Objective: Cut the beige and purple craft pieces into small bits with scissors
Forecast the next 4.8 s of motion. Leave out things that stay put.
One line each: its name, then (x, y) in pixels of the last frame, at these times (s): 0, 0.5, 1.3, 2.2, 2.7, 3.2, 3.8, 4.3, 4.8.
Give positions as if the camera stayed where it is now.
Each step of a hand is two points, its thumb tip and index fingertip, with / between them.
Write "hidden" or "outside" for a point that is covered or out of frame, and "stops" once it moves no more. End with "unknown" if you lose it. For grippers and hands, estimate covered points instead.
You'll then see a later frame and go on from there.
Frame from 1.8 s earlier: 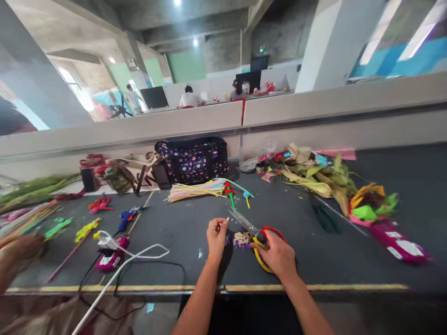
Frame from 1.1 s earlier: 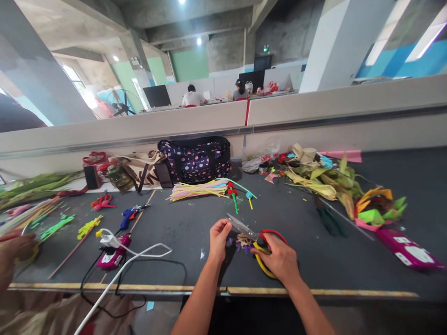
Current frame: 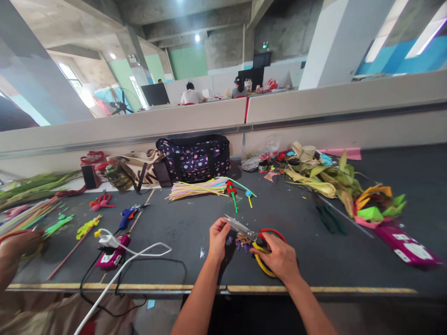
small beige craft piece: (228, 221) (228, 221) (228, 221) (228, 221) (228, 222) (229, 222) (231, 222) (228, 219) (215, 218)
left hand: (231, 223)/(232, 223) (231, 224)/(230, 225) (231, 224)/(230, 225) (231, 224)/(230, 225) (231, 225)/(230, 226) (232, 226)/(231, 226) (231, 223)/(231, 225) (230, 222)/(227, 218) (216, 219)/(214, 217)
right hand: (253, 250)/(261, 233) (253, 249)/(261, 235) (254, 250)/(260, 236) (253, 250)/(260, 237) (253, 251)/(261, 237) (254, 250)/(261, 238) (258, 241)/(266, 232) stops

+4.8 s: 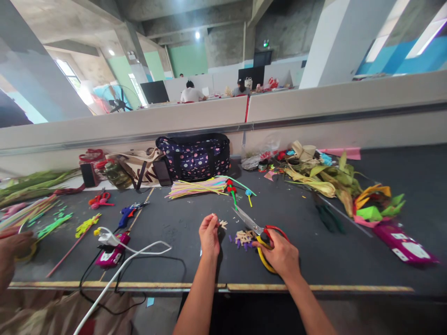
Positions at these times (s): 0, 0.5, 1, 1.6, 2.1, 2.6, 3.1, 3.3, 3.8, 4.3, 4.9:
small beige craft piece: (215, 217) (225, 217) (228, 219) stops
left hand: (216, 217)/(214, 216) (227, 221)/(224, 217) (230, 223)/(228, 221) (230, 223)/(228, 220) (232, 224)/(229, 222) stops

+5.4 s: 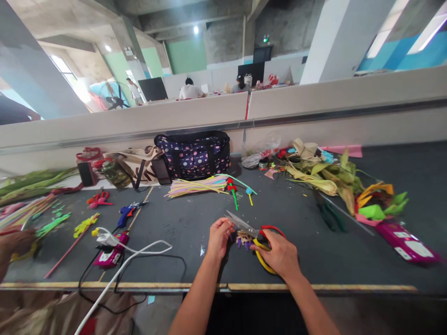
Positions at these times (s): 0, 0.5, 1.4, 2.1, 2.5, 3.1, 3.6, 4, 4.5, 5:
red and yellow handled scissors: (256, 234) (256, 235) (259, 232) (262, 230) stops
left hand: (232, 222)/(230, 223) (233, 223)/(230, 224) (232, 222)/(231, 223) (222, 225)/(225, 223) (223, 226)/(226, 223) (239, 232)/(243, 229) (237, 230)/(241, 231) (234, 227)/(238, 225) (227, 224)/(230, 223) (240, 233)/(241, 231)
right hand: (253, 245)/(263, 231) (253, 246)/(262, 231) (259, 240)/(266, 230) stops

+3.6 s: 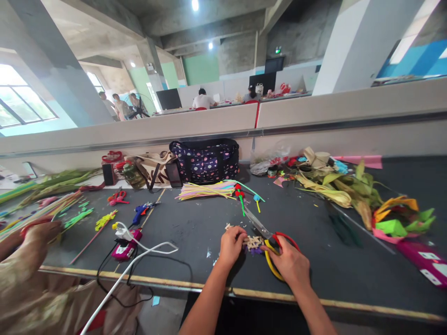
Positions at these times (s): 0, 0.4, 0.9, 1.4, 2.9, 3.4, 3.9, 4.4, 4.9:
small beige craft piece: hidden hidden hidden hidden hidden hidden (263, 242) (245, 225) (236, 220)
left hand: (244, 235)/(248, 236) (241, 232)/(245, 230) (234, 228)/(237, 228) (247, 238)/(248, 236) (247, 232)/(249, 235) (238, 238)/(241, 242) (265, 242)/(269, 245) (244, 224)/(245, 223) (239, 223)/(239, 221)

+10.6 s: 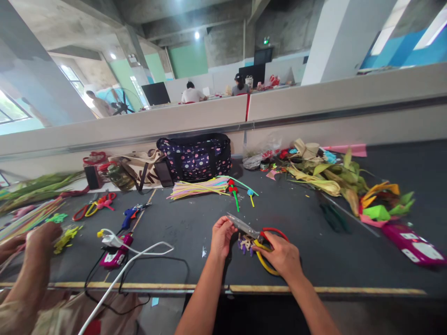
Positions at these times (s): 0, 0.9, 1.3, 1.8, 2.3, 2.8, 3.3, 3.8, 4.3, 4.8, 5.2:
red and yellow handled scissors: (258, 236) (258, 238) (258, 236) (258, 237) (262, 231) (265, 231) (264, 230) (263, 230) (273, 228) stops
left hand: (233, 221)/(231, 221) (233, 222)/(230, 221) (233, 222)/(230, 220) (234, 221)/(231, 219) (233, 220)/(230, 217) (223, 222)/(226, 221) (219, 219)/(221, 216) (247, 228)/(248, 214) (233, 223)/(237, 224) (237, 236)/(238, 238) (238, 232)/(240, 235)
right hand: (256, 248)/(263, 232) (256, 247)/(263, 233) (255, 247)/(264, 233) (256, 247)/(264, 234) (259, 241)/(267, 231) (261, 238)/(270, 229) (262, 237)/(271, 229) (259, 239)/(269, 229) (269, 233)/(278, 226) stops

